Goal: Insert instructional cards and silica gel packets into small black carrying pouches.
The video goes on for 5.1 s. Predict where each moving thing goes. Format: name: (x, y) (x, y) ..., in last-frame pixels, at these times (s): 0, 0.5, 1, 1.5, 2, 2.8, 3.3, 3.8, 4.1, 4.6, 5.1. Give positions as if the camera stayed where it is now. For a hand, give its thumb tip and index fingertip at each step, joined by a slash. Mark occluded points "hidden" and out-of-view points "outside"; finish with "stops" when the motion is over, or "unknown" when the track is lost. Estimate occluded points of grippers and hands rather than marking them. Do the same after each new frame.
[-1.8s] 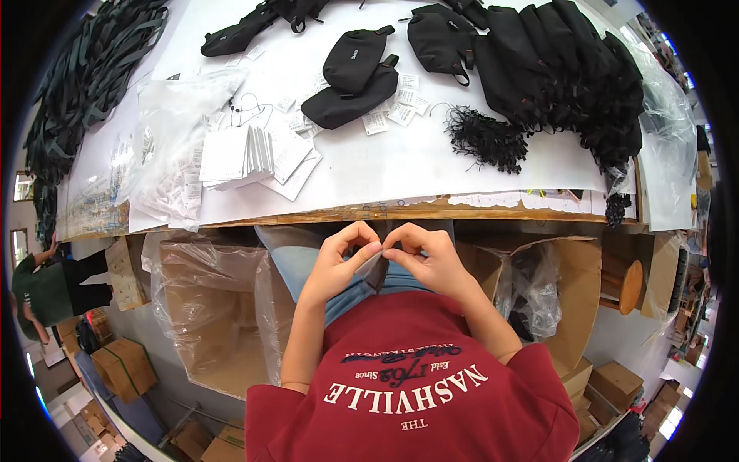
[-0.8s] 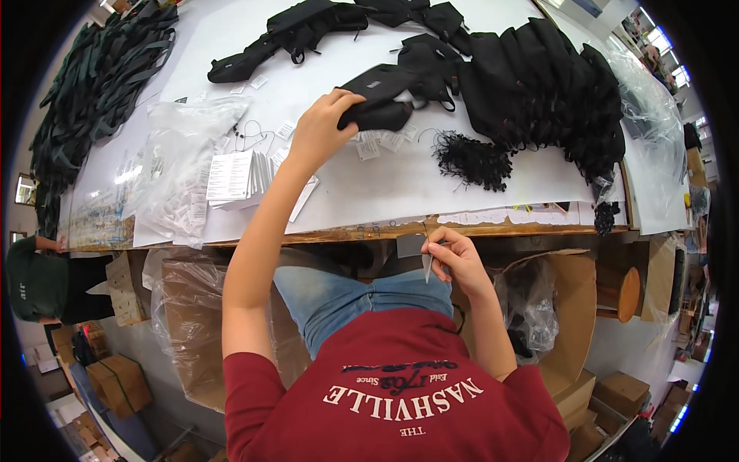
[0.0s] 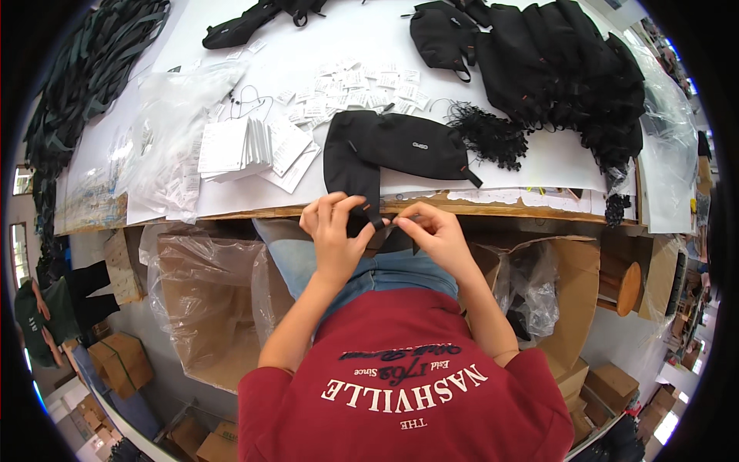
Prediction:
black zippered pouch: (350, 165) (337, 180) (338, 188) (338, 188) (339, 187) (339, 187) (338, 185) (342, 190) (340, 205) (365, 244) (371, 256)
dark folded instruction card: (396, 240) (363, 247) (369, 251) (376, 254) (383, 258) (382, 260) (381, 264) (402, 275) (409, 280) hidden hidden
left hand: (371, 217)/(363, 210) (351, 241)/(348, 235) (363, 254)/(365, 253) (351, 252)/(354, 253) (365, 252)/(362, 255) (367, 257)/(363, 258) (367, 254)/(357, 254) (389, 294)/(383, 291) (364, 262)/(369, 241) (337, 255)/(340, 247) (351, 270)/(361, 255)
right hand: (401, 221)/(398, 222) (372, 244)/(371, 239) (381, 243)/(383, 233) (371, 249)/(369, 245) (377, 248)/(374, 248) (378, 246)/(375, 249) (378, 255)/(381, 256) (372, 200)/(366, 210) (364, 208)/(368, 214) (383, 242)/(389, 235) (384, 248)/(389, 242)

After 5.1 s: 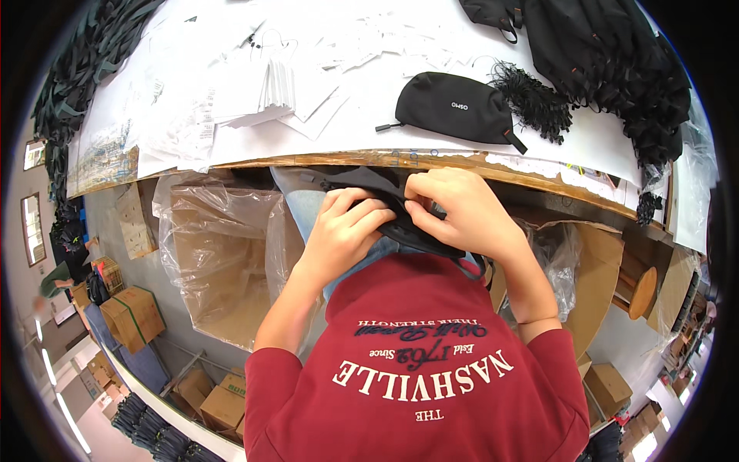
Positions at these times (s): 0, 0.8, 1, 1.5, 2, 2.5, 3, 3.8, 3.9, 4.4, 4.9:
black zippered pouch: (401, 214) (391, 235) (384, 233) (384, 248) (361, 237) (392, 238) (412, 209) (413, 205) (414, 204) (400, 209) (409, 194)
dark folded instruction card: hidden hidden hidden (447, 223) (513, 169) (462, 143) (459, 158) hidden hidden hidden hidden
white silica gel packet: hidden hidden hidden hidden hidden hidden hidden (359, 58) (355, 55) (339, 48) (413, 191)
left hand: (375, 227)/(387, 211) (377, 258)/(375, 243) (364, 255)/(359, 246) (371, 280)/(379, 264) (338, 251)/(340, 241) (380, 265)/(376, 252) (388, 231)/(387, 216) (360, 56)/(354, 45) (359, 53)/(355, 44) (345, 44)/(344, 30) (407, 182)/(414, 165)
right hand: (414, 207)/(421, 200) (408, 203)/(400, 207) (429, 228)/(415, 212) (442, 225)/(444, 204) (505, 178)/(504, 178) (466, 142)/(457, 153) (456, 172)/(482, 186) (436, 237)/(449, 226) (440, 236)/(452, 227) (427, 242)/(437, 233) (422, 222)/(433, 211)

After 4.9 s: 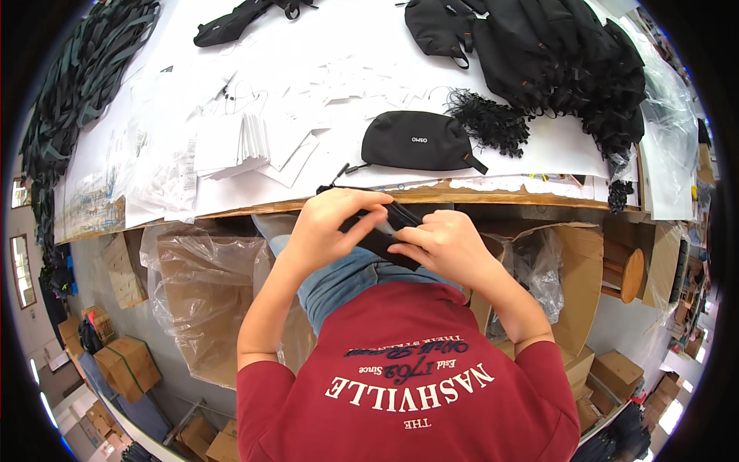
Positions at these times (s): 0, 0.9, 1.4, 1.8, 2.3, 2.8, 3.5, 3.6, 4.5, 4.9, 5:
black zippered pouch: (381, 229) (352, 213) (383, 231) (377, 230) (386, 246) (348, 206) (346, 204) (342, 200) (355, 185) (391, 198) (391, 207)
left hand: (378, 219)/(382, 202) (353, 221)/(354, 195) (386, 230)/(390, 208) (373, 229)/(383, 205) (387, 212)/(395, 196) (339, 156)/(354, 173) (327, 153)/(344, 162) (325, 150)/(339, 163) (317, 156)/(335, 151) (331, 200)/(313, 173) (342, 210)/(301, 164)
right hand: (396, 253)/(405, 242) (419, 202)/(410, 196) (416, 189)/(423, 179) (416, 187)/(420, 179) (415, 181)/(418, 179) (369, 266)/(372, 261) (374, 262)/(378, 258) (372, 270)/(375, 266) (393, 246)/(392, 199) (415, 221)/(416, 176) (425, 217)/(431, 177)

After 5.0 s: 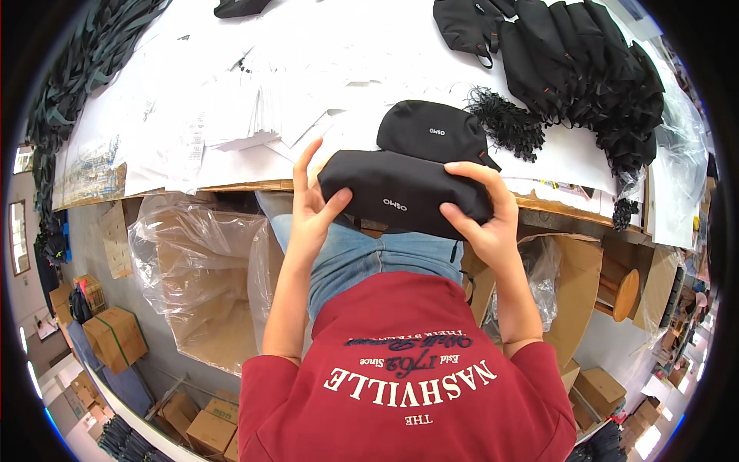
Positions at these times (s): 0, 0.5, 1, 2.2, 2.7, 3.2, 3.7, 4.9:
black zippered pouch: (404, 193) (449, 194) (641, 39) (633, 41) (633, 41) (633, 41) (633, 41) hidden
black zippered pouch: (432, 131) (432, 131) (432, 131) (424, 124) (401, 139) stops
dark folded instruction card: hidden hidden hidden (228, 112) (228, 112) (235, 107) (216, 93) (384, 218)
black tag string: hidden hidden hidden (461, 85) (460, 85) (456, 86) (557, 55) hidden
left hand: (351, 191)/(313, 141) (338, 195)/(350, 177) (316, 212)/(322, 204) (317, 213)/(325, 209) (308, 134)/(307, 127) (254, 113)/(211, 94) (237, 99)/(187, 80) (382, 225)/(379, 198)
right hand: (439, 207)/(450, 166) (498, 184)/(495, 168) (644, 54)/(652, 47) (451, 158)/(431, 109) (466, 88)/(467, 82) (455, 92)/(459, 90) (549, 37)/(548, 38) (418, 211)/(422, 206)

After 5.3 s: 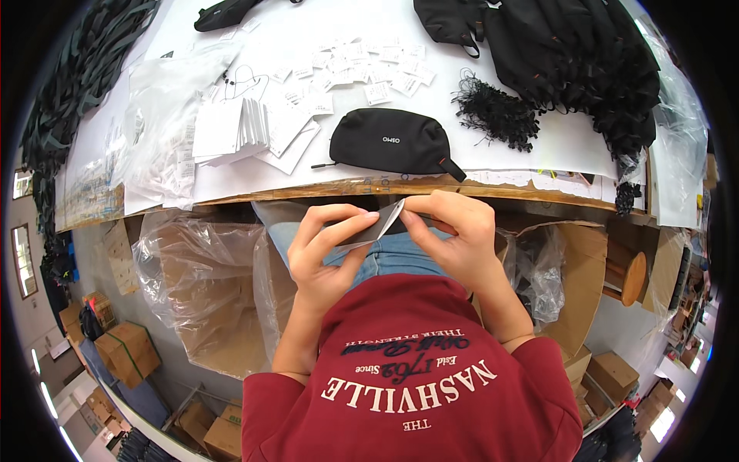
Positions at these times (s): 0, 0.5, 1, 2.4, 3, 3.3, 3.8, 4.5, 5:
black zippered pouch: (389, 141) (389, 141) (389, 141) (389, 141) (383, 152) (371, 160) (368, 164) stops
dark folded instruction card: (375, 228) (379, 232) (379, 238) (448, 208) (413, 230) (397, 240) (386, 245) (392, 240) (397, 237)
black tag string: hidden (407, 217) (398, 241) (455, 228) (445, 200) (437, 203) (422, 210) (394, 222) (410, 227)
left hand: (370, 237)/(372, 214) (366, 249)/(383, 222) (376, 252)/(380, 228) (453, 187)/(450, 187) (419, 204)/(429, 187) (389, 227)/(384, 222) (382, 233)/(381, 223) (361, 232)/(362, 231) (383, 238)/(384, 243)
right hand: (406, 218)/(407, 208) (409, 217)/(412, 207) (402, 226)/(405, 209) (458, 217)/(452, 212) (452, 203)/(452, 204) (407, 229)/(408, 222) (400, 237)/(402, 232) (429, 221)/(433, 209) (422, 224)/(426, 208)

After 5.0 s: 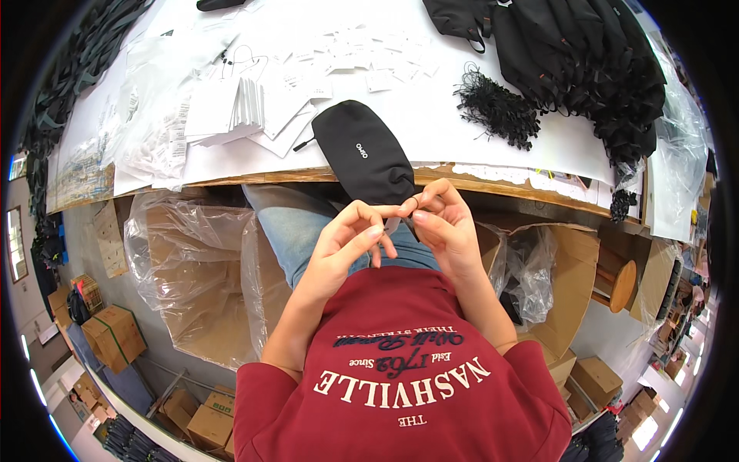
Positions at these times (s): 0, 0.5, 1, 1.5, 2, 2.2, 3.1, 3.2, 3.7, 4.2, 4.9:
black zippered pouch: (363, 154) (362, 155) (361, 157) (361, 156) (361, 155) (361, 157) (372, 161) (382, 175) (372, 185) (379, 204) (355, 160)
dark folded instruction card: (390, 226) hidden hidden hidden hidden (386, 242) (393, 220) (393, 216) (412, 245) (412, 223) (411, 197)
left hand: (376, 227)/(376, 232) (382, 232)/(385, 234) (397, 248)/(395, 242) (387, 230)/(383, 229) (387, 230)/(383, 226) (391, 231)/(385, 228) (364, 202)/(359, 181) (362, 199)/(364, 173) (356, 200)/(352, 189) (360, 219)/(368, 201) (347, 191)/(340, 182)
right hand: (417, 214)/(421, 199) (403, 211)/(410, 203) (408, 213)/(413, 213) (407, 211)/(403, 215) (401, 219)/(398, 220) (403, 224)/(403, 226) (403, 185)/(402, 169) (411, 199)/(409, 182) (410, 208)/(408, 190) (412, 210)/(408, 193) (401, 79)/(403, 68)

